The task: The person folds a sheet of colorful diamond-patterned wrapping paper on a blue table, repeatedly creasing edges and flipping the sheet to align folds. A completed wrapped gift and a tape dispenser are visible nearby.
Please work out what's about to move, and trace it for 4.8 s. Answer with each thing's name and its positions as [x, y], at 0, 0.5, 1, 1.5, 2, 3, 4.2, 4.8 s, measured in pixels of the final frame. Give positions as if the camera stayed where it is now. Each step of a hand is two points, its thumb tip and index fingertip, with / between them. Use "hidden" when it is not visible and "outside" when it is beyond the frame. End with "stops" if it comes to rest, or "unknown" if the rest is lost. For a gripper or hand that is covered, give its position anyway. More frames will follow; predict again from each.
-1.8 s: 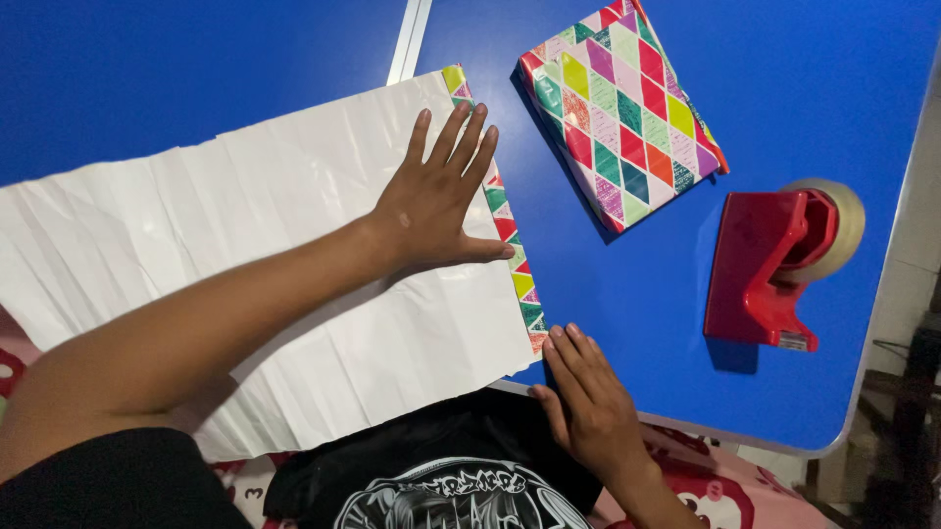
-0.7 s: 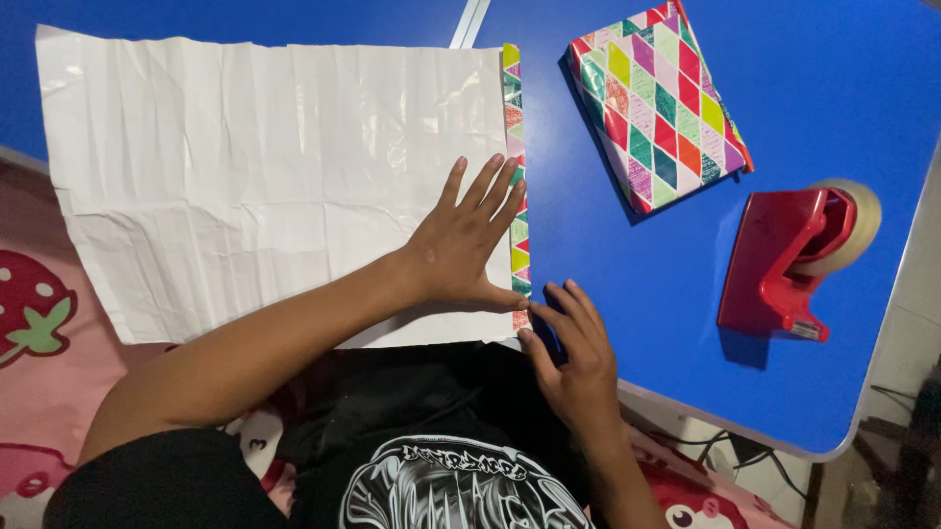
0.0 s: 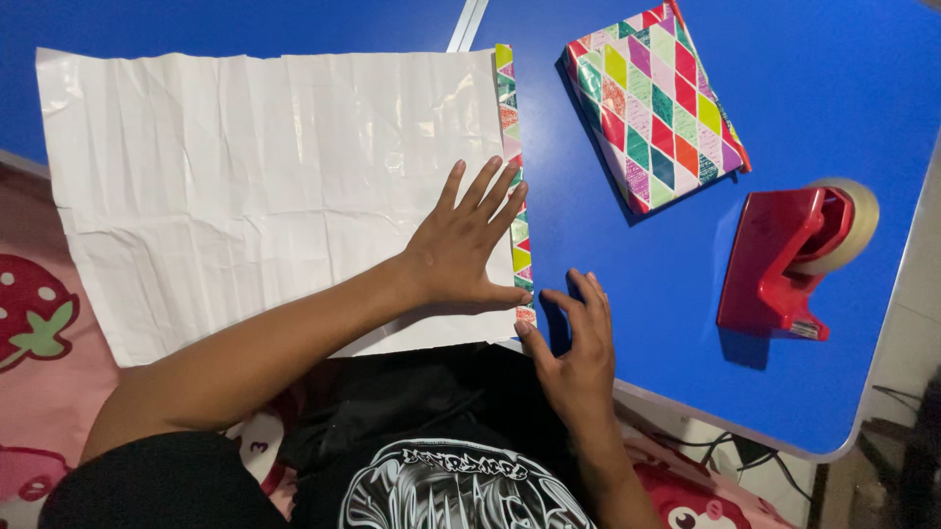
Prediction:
left hand: [528, 300]/[519, 185] [530, 298]/[520, 179] [529, 315]/[518, 181] [530, 317]/[518, 181] [527, 318]/[517, 183] [520, 259]/[508, 174] stops
right hand: [522, 324]/[549, 293] [530, 321]/[550, 289] [534, 302]/[573, 259] [531, 244]/[586, 187] [530, 250]/[592, 173] [521, 347]/[529, 284] [510, 203]/[527, 138] [502, 89]/[514, 49]

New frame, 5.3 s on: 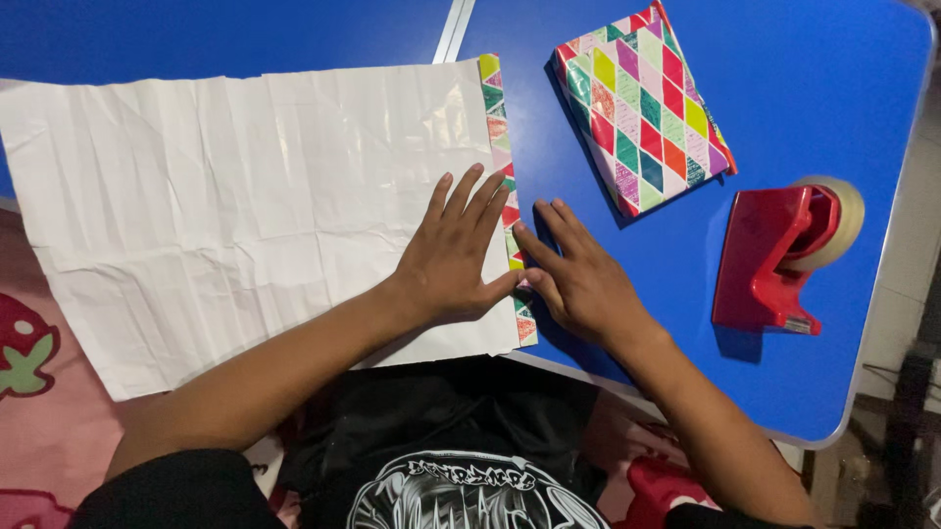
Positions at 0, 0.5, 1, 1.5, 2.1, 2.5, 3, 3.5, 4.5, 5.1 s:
diamond-patterned wrapping paper sheet: [279, 225] [273, 223] [280, 185] [314, 178] [346, 146] [413, 130] [431, 123] [428, 125] [423, 125] [434, 125]
left hand: [527, 276]/[500, 184] [517, 288]/[511, 202] [483, 316]/[503, 250] [412, 429]/[460, 379] [320, 375]/[337, 353] [303, 334]/[307, 317] [394, 359]/[412, 334] [397, 349]/[417, 325] [398, 333]/[409, 302] [394, 343]/[412, 306]
right hand: [527, 274]/[517, 226] [531, 389]/[527, 334] [467, 436]/[465, 400] [515, 372]/[520, 336] [524, 322]/[507, 297] [511, 373]/[517, 337] [498, 355]/[503, 324] [515, 354]/[497, 320] [516, 310]/[519, 300] [532, 326]/[506, 298]

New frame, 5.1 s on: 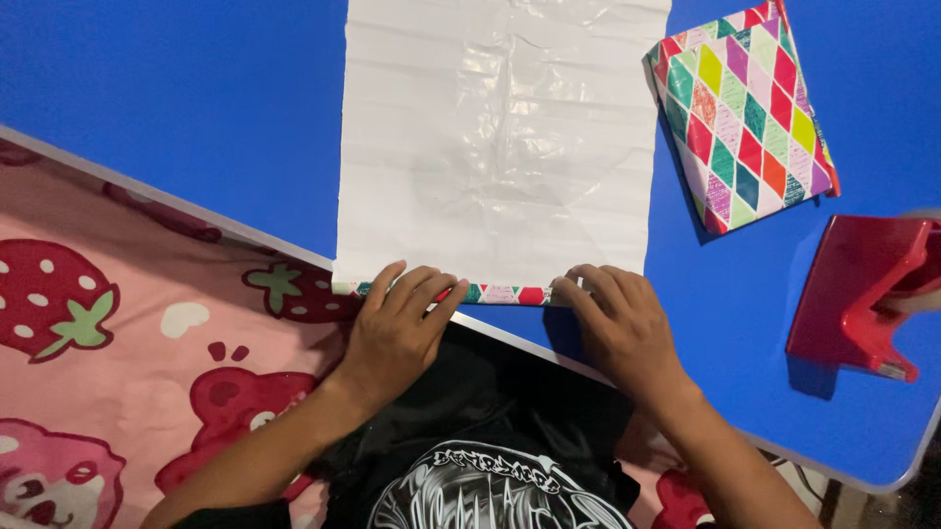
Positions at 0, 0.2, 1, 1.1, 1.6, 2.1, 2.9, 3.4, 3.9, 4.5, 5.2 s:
diamond-patterned wrapping paper sheet: [503, 91] [505, 94] [498, 85] [499, 86] [501, 89] [500, 92] [504, 104] [493, 86] [595, 111] [640, 150] [507, 87]
left hand: [442, 315]/[463, 281] [466, 327]/[478, 290] [444, 336]/[434, 278] [439, 332]/[424, 274] [499, 349]/[493, 293] [430, 324]/[409, 266] [461, 318]/[475, 302] [393, 289]/[289, 285] [552, 337]/[514, 244] [524, 198]/[493, 131] [488, 345]/[511, 282]
right hand: [583, 312]/[561, 281] [550, 324]/[552, 279] [536, 348]/[561, 279] [537, 347]/[563, 278] [534, 345]/[564, 278] [533, 344]/[564, 277] [561, 328]/[554, 306] [581, 322]/[587, 311] [686, 290]/[668, 266] [639, 376]/[629, 359] [566, 351]/[583, 296]

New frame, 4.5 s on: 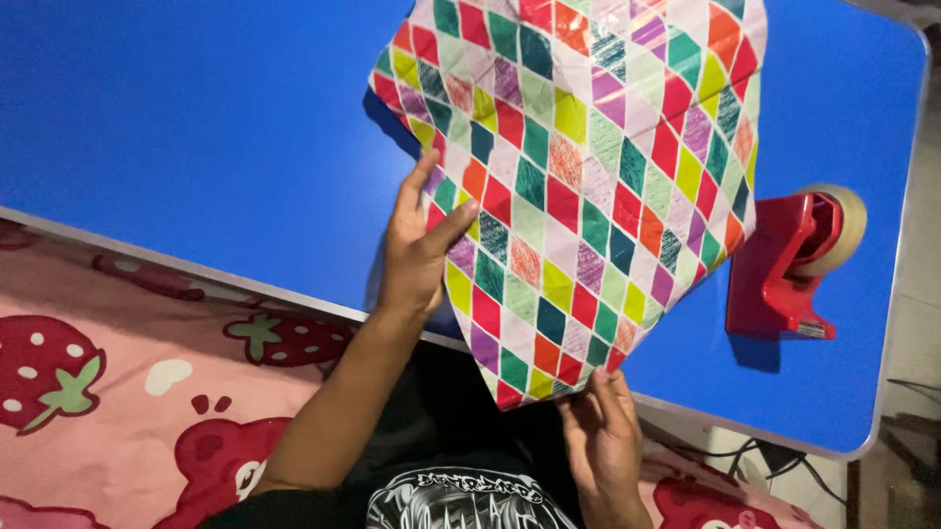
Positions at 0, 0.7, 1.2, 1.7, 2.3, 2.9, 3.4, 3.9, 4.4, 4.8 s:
diamond-patterned wrapping paper sheet: [573, 162] [450, 117] [448, 128] [426, 137] [448, 133] [441, 135] [451, 133] [458, 134] [466, 134] [469, 138]
left hand: [472, 211]/[442, 157] [458, 356]/[473, 292] [430, 344]/[451, 319] [390, 347]/[411, 327] [351, 342]/[370, 317] [384, 340]/[397, 317] [399, 322]/[380, 313] [401, 329]/[405, 311] [374, 322]/[377, 304] [437, 349]/[462, 304]
right hand: [605, 372]/[595, 357] [531, 353]/[540, 298] [519, 348]/[503, 324] [536, 342]/[527, 315] [555, 333]/[550, 316] [546, 326]/[544, 312] [539, 328]/[515, 299] [506, 312]/[498, 298] [521, 315]/[510, 301] [524, 299]/[528, 281]

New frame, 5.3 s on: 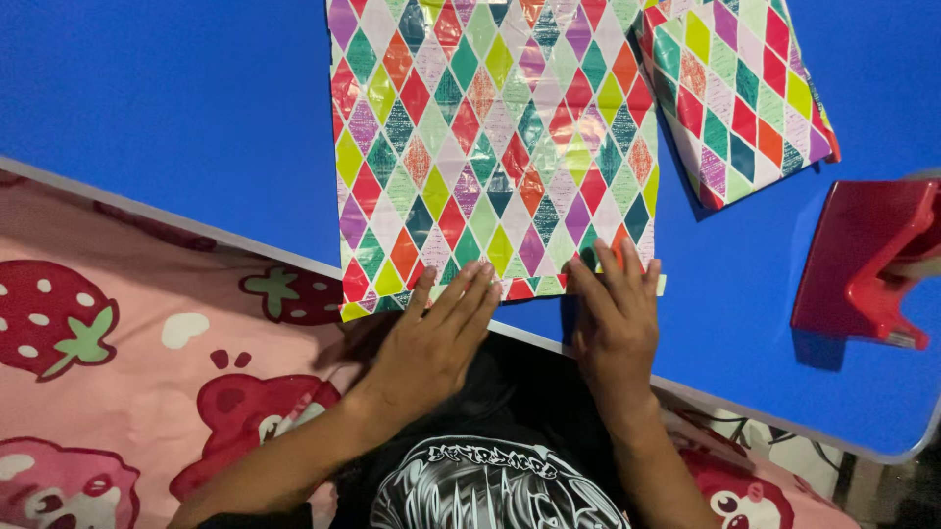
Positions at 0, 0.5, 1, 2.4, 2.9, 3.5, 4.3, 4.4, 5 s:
diamond-patterned wrapping paper sheet: [491, 91] [488, 94] [478, 100] [462, 113] [467, 112] stops
left hand: [471, 342]/[494, 284] [494, 347]/[508, 290] [511, 350]/[517, 293] [508, 357]/[512, 300] [519, 355]/[524, 297] [519, 357]/[525, 301] [515, 351]/[525, 309] [515, 353]/[525, 310] [506, 338]/[524, 312]
right hand: [580, 291]/[573, 259] [530, 334]/[542, 271] [521, 349]/[544, 282] [550, 350]/[607, 288] [524, 351]/[580, 287] [581, 348]/[630, 287] [524, 360]/[547, 296] [528, 359]/[547, 300] [546, 356]/[554, 311]

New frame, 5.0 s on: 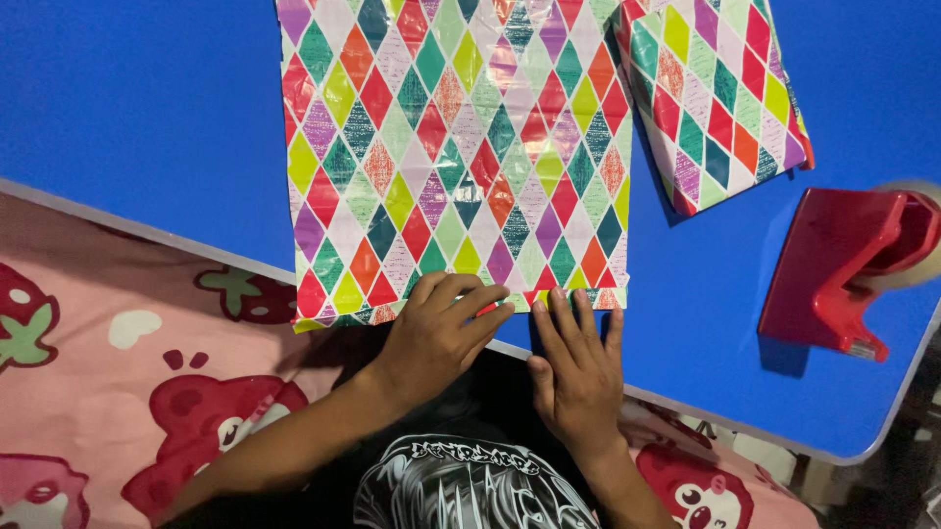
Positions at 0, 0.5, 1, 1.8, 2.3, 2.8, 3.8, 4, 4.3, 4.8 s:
diamond-patterned wrapping paper sheet: [454, 110] [466, 109] [464, 104] [476, 106] [480, 105] [477, 104] [485, 100] [488, 101] stops
left hand: [491, 332]/[509, 305] [494, 340]/[509, 304] [486, 337]/[500, 303] [468, 339]/[480, 290] [452, 325]/[467, 287] [450, 329]/[464, 295] [427, 323]/[456, 283] [415, 321]/[446, 291] [404, 323]/[445, 295] [447, 356]/[460, 297]
right hand: [531, 349]/[539, 304] [525, 346]/[539, 300] [557, 341]/[587, 292] [501, 352]/[525, 294] [494, 355]/[510, 296] [485, 356]/[494, 295] [478, 354]/[485, 297] [475, 353]/[482, 295] stops

